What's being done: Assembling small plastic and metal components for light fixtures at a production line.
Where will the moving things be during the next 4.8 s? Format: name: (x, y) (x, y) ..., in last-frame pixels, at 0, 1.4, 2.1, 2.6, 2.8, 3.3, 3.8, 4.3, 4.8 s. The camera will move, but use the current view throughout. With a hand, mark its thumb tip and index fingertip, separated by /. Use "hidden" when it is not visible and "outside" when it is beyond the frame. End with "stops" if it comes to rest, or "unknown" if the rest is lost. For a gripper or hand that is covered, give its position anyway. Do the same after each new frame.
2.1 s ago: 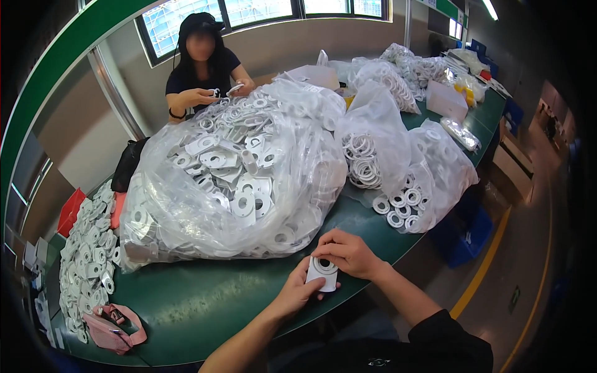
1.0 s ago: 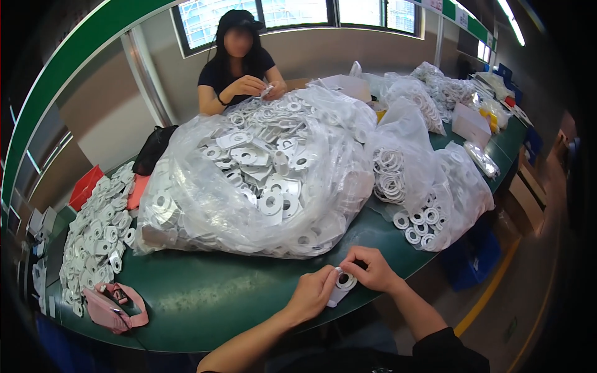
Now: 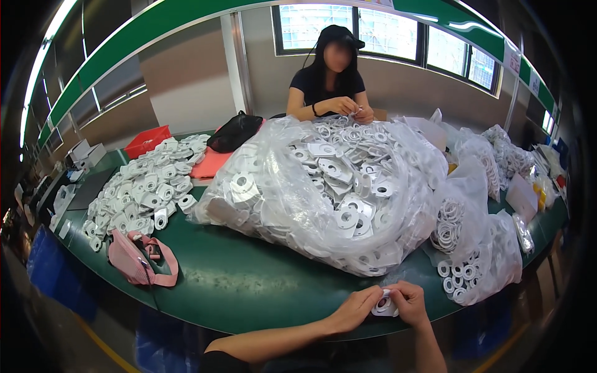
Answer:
white plastic plate with round hole: (384, 303) (384, 291) hidden hidden hidden hidden hidden hidden hidden
white plastic plate with round hole: hidden hidden hidden hidden (331, 172) (368, 184) (381, 296) (369, 307) (379, 303)
white round plastic insert: (444, 269) (444, 269) (444, 269) (444, 269) (444, 269) (438, 275) (386, 292) (374, 298) (379, 292)
bunch of white C-shaped rings: hidden hidden hidden hidden hidden hidden hidden (442, 236) (419, 255)
left hand: (382, 294)/(380, 301) (383, 296)/(381, 282) (151, 161)/(148, 165) (336, 183)/(336, 169) (325, 185)/(327, 176) (361, 203)/(370, 196) (380, 284)/(385, 288) (379, 296)/(379, 292) (380, 289)/(388, 289)
right hand: (392, 292)/(388, 290) (396, 284)/(392, 276) (386, 288)/(382, 284) (383, 292)/(381, 286) (407, 283)/(408, 275) (434, 284)/(441, 279) (386, 305)/(391, 301) (440, 251)/(448, 239) (421, 274)/(423, 264)

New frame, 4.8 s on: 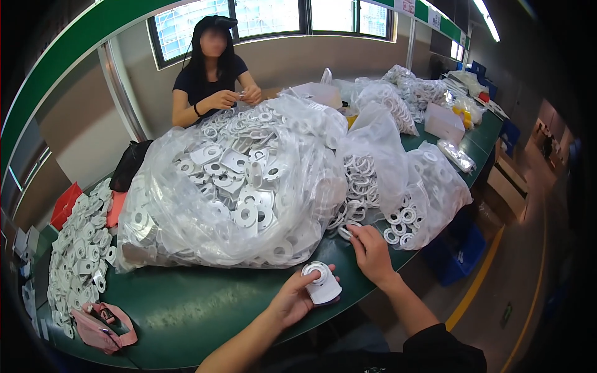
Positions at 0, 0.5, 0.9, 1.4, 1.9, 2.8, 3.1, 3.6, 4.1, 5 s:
white plastic plate with round hole: (322, 284) (319, 276) (318, 275) (322, 275) (326, 277) (337, 287) (334, 281) (335, 278) (336, 283) (311, 264)
white C-shaped retaining ring: hidden (363, 236) (362, 240) (322, 266) (325, 267) (337, 283) (336, 274) hidden hidden hidden
left hand: (315, 271)/(326, 267) (327, 280)/(326, 264) (327, 282)/(324, 263) (328, 285)/(325, 261) (329, 284)/(328, 262) (334, 280)/(328, 281) (327, 272)/(325, 272) (328, 267)/(330, 267) (330, 270)/(324, 269) (300, 278)/(294, 246)
right hand: (355, 238)/(353, 228) (365, 229)/(366, 226) (362, 235)/(354, 228) (334, 258)/(332, 256) (334, 262)/(337, 261) (341, 274)/(341, 272) (343, 260)/(342, 262) (336, 257)/(330, 259) (334, 264)/(334, 268) (339, 254)/(328, 254)

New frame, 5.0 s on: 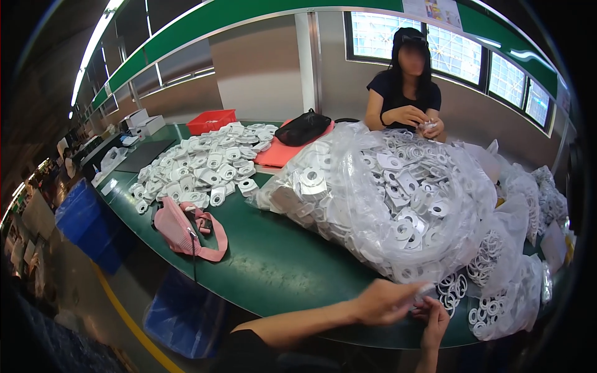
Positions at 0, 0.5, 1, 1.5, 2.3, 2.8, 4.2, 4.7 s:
white plastic plate with round hole: hidden hidden (407, 227) (436, 254) (400, 311) (405, 312) (407, 320) (403, 324)
white round plastic insert: hidden (476, 314) (476, 314) (475, 315) (409, 302) (415, 304) hidden hidden
white C-shaped retaining ring: hidden hidden hidden hidden hidden (459, 294) (414, 317) (408, 322)
left hand: (404, 302)/(421, 274) (230, 141)/(218, 145) (409, 236)/(395, 223) (429, 275)/(439, 231) (408, 302)/(412, 303) (408, 319)/(416, 305) (407, 324)/(416, 312) (410, 311)/(404, 312)
right hand: (435, 303)/(426, 299) (421, 304)/(415, 301) (413, 309)/(410, 304) (469, 320)/(477, 313) (429, 317)/(434, 312) (463, 297)/(463, 294) (421, 310)/(420, 304) (417, 313)/(415, 314)

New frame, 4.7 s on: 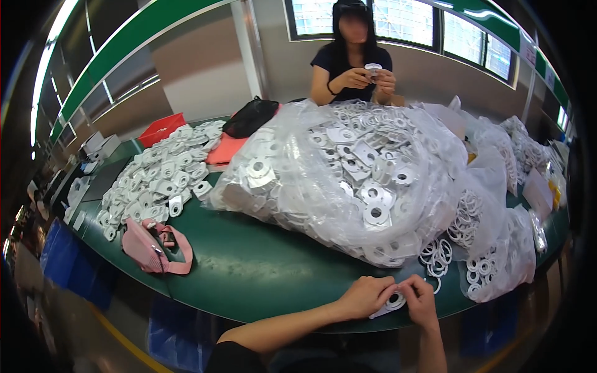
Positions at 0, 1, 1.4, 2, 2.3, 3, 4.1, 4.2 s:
white plastic plate with round hole: (390, 302) (397, 307) (415, 281) (409, 281) (345, 231) hidden hidden hidden
left hand: (395, 288)/(389, 290) (399, 289)/(389, 292) (410, 301)/(403, 289) (403, 299)/(397, 288) (332, 242)/(324, 234) (346, 184)/(351, 165) (393, 299)/(395, 285) (393, 297)/(395, 281)
right hand: (402, 288)/(401, 289) (402, 291)/(402, 292) (433, 270)/(429, 273) (423, 277)/(423, 275) (431, 274)/(420, 276) (416, 279)/(407, 280) (438, 288)/(444, 278) (429, 291)/(436, 281)

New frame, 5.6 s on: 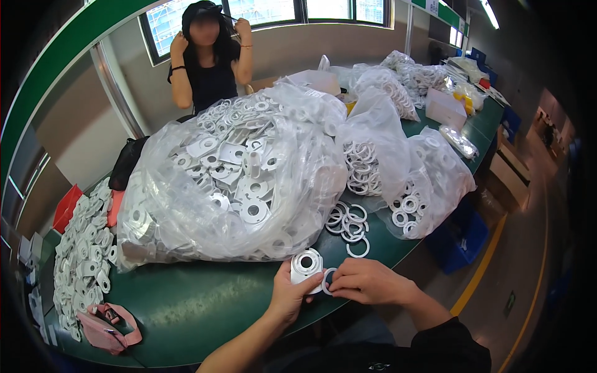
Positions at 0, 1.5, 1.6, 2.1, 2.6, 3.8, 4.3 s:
white plastic plate with round hole: (307, 271) (314, 272) (320, 271) (318, 271) (320, 278) (327, 285) (328, 287)
white round plastic insert: (307, 262) (314, 261) (321, 261) hidden hidden hidden hidden
white C-shaped retaining ring: (330, 282) (339, 293) (343, 262) (319, 260) (324, 270) (324, 283) (320, 283)
left hand: (321, 273)/(311, 258) (322, 280)/(318, 255) (325, 283)/(321, 256) (323, 277)/(321, 257) (324, 282)/(323, 266) (317, 278)/(318, 286) (319, 276)/(315, 277)
right hand: (340, 295)/(337, 289) (355, 280)/(353, 278) (352, 259)/(350, 257) (334, 257)/(332, 258) (333, 263)/(331, 253) (330, 270)/(327, 268) (328, 276)/(325, 273)

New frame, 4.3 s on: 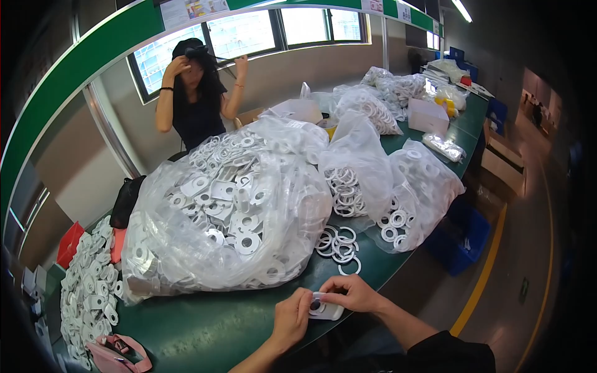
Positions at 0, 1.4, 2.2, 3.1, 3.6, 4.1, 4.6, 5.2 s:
white plastic plate with round hole: (325, 307) (275, 312) hidden hidden hidden hidden hidden hidden
white round plastic insert: hidden hidden hidden (387, 233) (385, 233) (388, 237) (313, 288) (309, 287)
left hand: (315, 297)/(312, 299) (268, 312)/(263, 286) (178, 226)/(168, 210) (309, 299)/(306, 284) (316, 299)/(316, 282) (311, 295)/(317, 281) (311, 294)/(316, 284) (309, 291)/(316, 284)
right hand: (324, 297)/(321, 294) (328, 286)/(329, 291) (326, 288)/(326, 293) (345, 273)/(346, 271) (384, 243)/(386, 240) (386, 245)/(389, 235) (326, 303)/(323, 297) (350, 231)/(351, 228)

